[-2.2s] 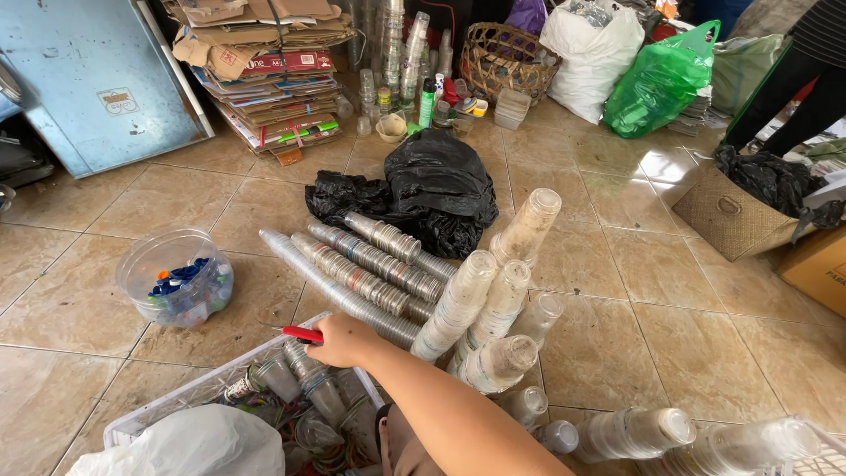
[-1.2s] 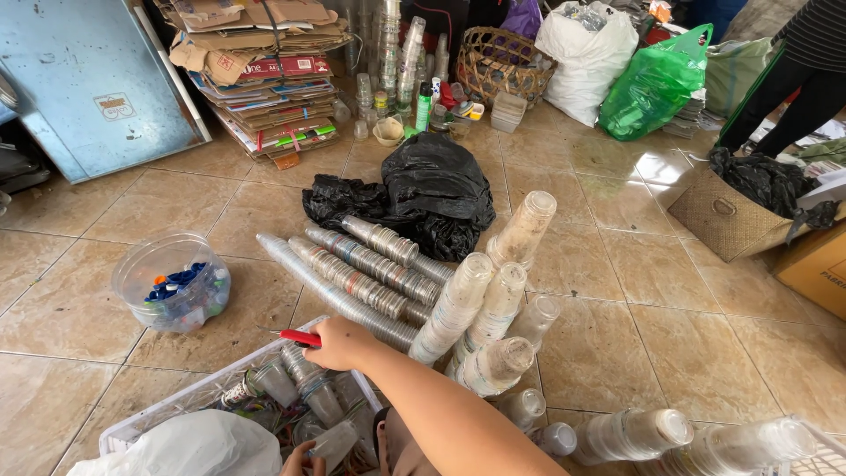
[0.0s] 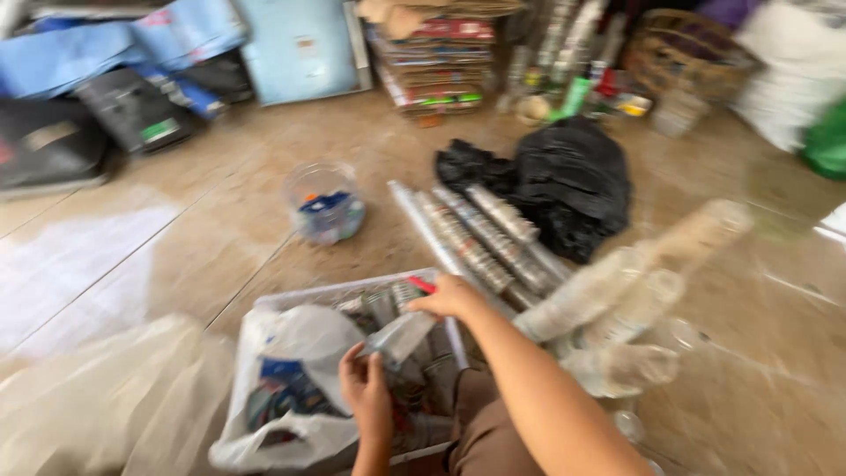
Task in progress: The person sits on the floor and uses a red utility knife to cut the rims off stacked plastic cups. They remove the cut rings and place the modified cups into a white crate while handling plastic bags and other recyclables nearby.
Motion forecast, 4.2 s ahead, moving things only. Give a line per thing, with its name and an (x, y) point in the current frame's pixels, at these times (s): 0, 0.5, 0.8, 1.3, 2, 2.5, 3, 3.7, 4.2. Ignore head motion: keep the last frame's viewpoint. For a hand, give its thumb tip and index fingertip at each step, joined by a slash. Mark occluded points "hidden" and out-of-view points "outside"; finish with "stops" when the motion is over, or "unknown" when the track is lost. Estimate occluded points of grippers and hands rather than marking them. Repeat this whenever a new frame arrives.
red utility knife: (423, 284) (422, 276) (422, 266) (402, 280) (391, 271) (369, 272) (356, 272) (430, 278) (423, 289)
clear plastic cup with blue rim: (400, 337) (391, 323) (391, 340) (378, 329) (364, 321) (344, 320) (334, 322) (417, 330) (409, 359)
thin plastic cup lid film: hidden hidden hidden hidden hidden hidden hidden (266, 362) (313, 324)
left hand: (374, 357)/(362, 345) (367, 351)/(357, 342) (355, 357)/(342, 349) (349, 358)/(332, 350) (332, 347)/(314, 357) (315, 346)/(297, 364) (303, 349)/(287, 366) (248, 381)/(236, 391) (293, 346)/(286, 345)
right hand: (411, 309)/(437, 305) (401, 295)/(418, 298) (403, 287)/(420, 285) (381, 308)/(403, 300) (373, 310)/(392, 299) (354, 315)/(377, 305) (343, 315)/(365, 307) (418, 309)/(446, 302) (414, 321)/(448, 316)

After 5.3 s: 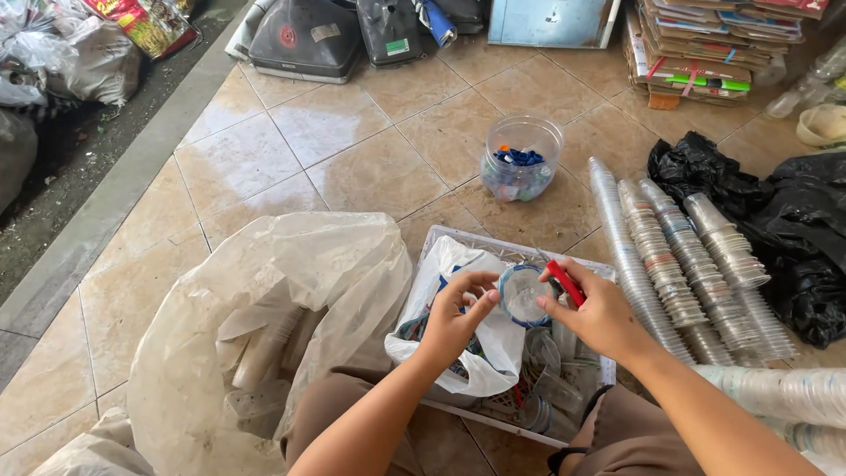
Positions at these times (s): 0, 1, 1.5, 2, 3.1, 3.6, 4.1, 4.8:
red utility knife: (564, 282) (579, 288) (576, 278) (537, 288) (534, 295) (527, 307) (537, 300) (535, 311)
clear plastic cup with blue rim: (526, 295) (534, 307) (520, 304) (470, 264) (469, 254) (458, 242) (475, 254) (475, 254)
left hand: (498, 291)/(497, 278) (509, 316)/(508, 302) (499, 321)/(492, 311) (468, 292)/(458, 285) (465, 286)/(458, 261) (444, 276)/(443, 260) (467, 285)/(465, 270) (469, 289)/(471, 274)
right hand: (542, 304)/(543, 281) (553, 309)/(553, 279) (555, 289)/(551, 270) (535, 299)/(530, 287) (529, 302)/(529, 302) (517, 312)/(520, 310) (528, 305)/(530, 305) (519, 306)/(518, 312)

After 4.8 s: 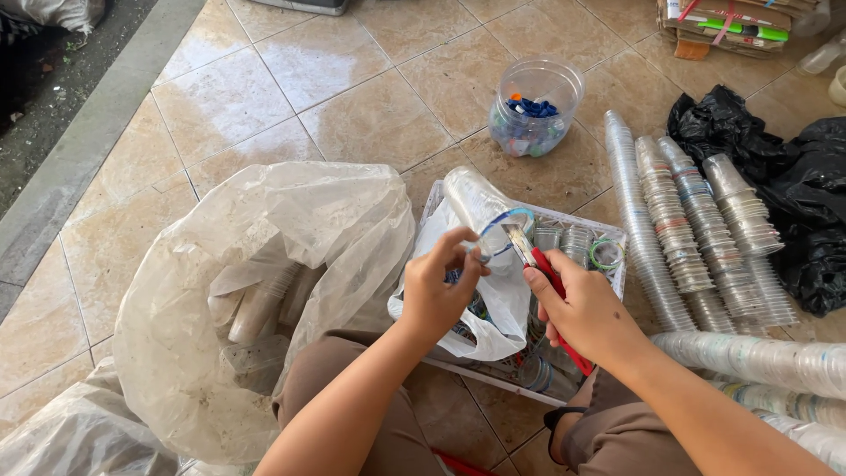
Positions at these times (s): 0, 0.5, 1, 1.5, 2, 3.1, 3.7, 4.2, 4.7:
red utility knife: (547, 278) (544, 281) (543, 279) (542, 275) (551, 270) (384, 384) (462, 428) (532, 468) (577, 258)
clear plastic cup with blue rim: (485, 213) (489, 208) (487, 210) (481, 195) (490, 200) (442, 181) (446, 191) (422, 202) (513, 236)
left hand: (476, 252)/(479, 234) (469, 244)/(474, 227) (469, 247)/(476, 234) (465, 237)/(460, 220) (475, 246)/(465, 232) (432, 211)/(413, 189) (427, 213)/(410, 192) (409, 220)/(392, 198) (490, 261)/(479, 237)
right hand: (531, 272)/(528, 277) (529, 276)/(523, 281) (529, 275)/(522, 279) (532, 273)/(522, 276) (530, 280)/(532, 270) (466, 407)/(464, 348) unknown

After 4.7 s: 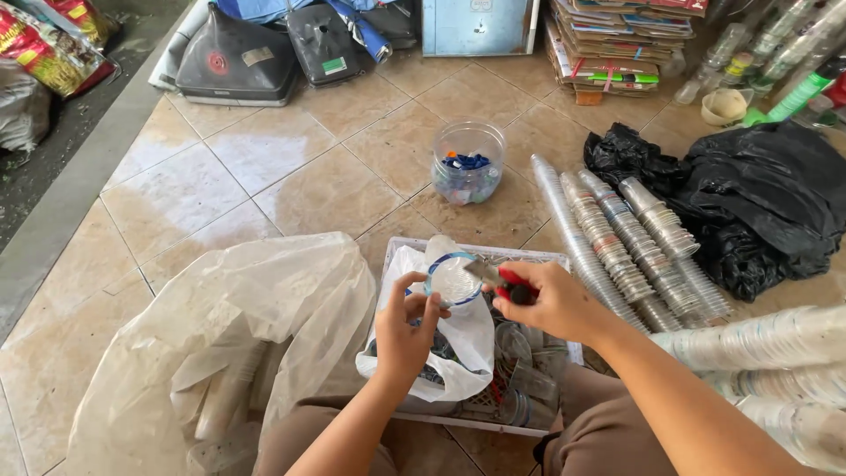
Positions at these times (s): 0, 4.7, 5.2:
clear plastic cup with blue rim: (452, 275) (485, 303) (492, 332)
right hand: (495, 306)/(490, 295) (494, 294)/(493, 290) (495, 313)/(504, 311)

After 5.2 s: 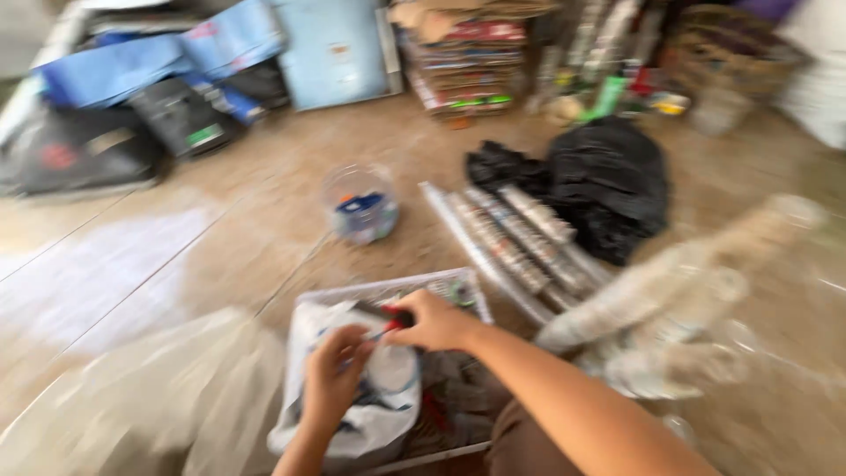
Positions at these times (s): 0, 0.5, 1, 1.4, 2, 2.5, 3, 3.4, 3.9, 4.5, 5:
red utility knife: (393, 316) (408, 310) (405, 310) (393, 310) (448, 285) (431, 323) (414, 310) (411, 306) (403, 307) (412, 351) (418, 354)
clear plastic cup with blue rim: (391, 362) (394, 357) (387, 354) (373, 352) (386, 364) (383, 350) (374, 339) (374, 326) (355, 324) (312, 312) (313, 313)
left hand: (368, 351)/(363, 342) (369, 338)/(363, 323) (365, 334)/(369, 327) (356, 335)/(355, 327) (366, 343)/(368, 336) (368, 335)/(367, 331) (341, 321)/(350, 328) (335, 325)/(393, 336) (343, 330)/(373, 329) (337, 332)/(318, 315) (350, 335)/(312, 310)
right hand: (386, 345)/(396, 340) (390, 336)/(385, 324) (388, 332)/(382, 321) (390, 304)/(398, 320) (404, 296)/(403, 279) (403, 310)/(406, 312) (391, 326)/(394, 317) (391, 322)/(391, 315) (385, 327)/(389, 322) (390, 316)/(383, 339) (394, 318)/(384, 335)

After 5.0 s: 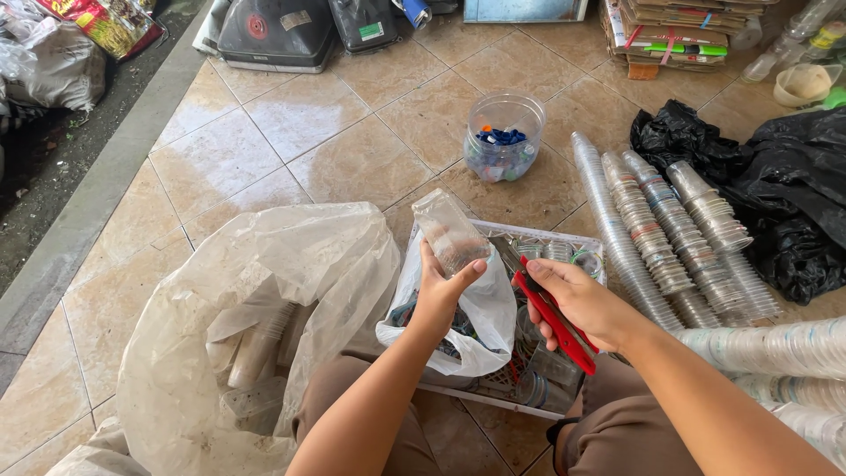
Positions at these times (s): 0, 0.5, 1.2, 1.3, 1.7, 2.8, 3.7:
red utility knife: (546, 308) (544, 311) (530, 315) stops
left hand: (483, 266)/(448, 230) (478, 261)/(452, 232) (461, 247)/(451, 235) (460, 247)/(447, 232) (465, 250)/(451, 234) (462, 249)/(474, 243) (462, 252)/(460, 240)

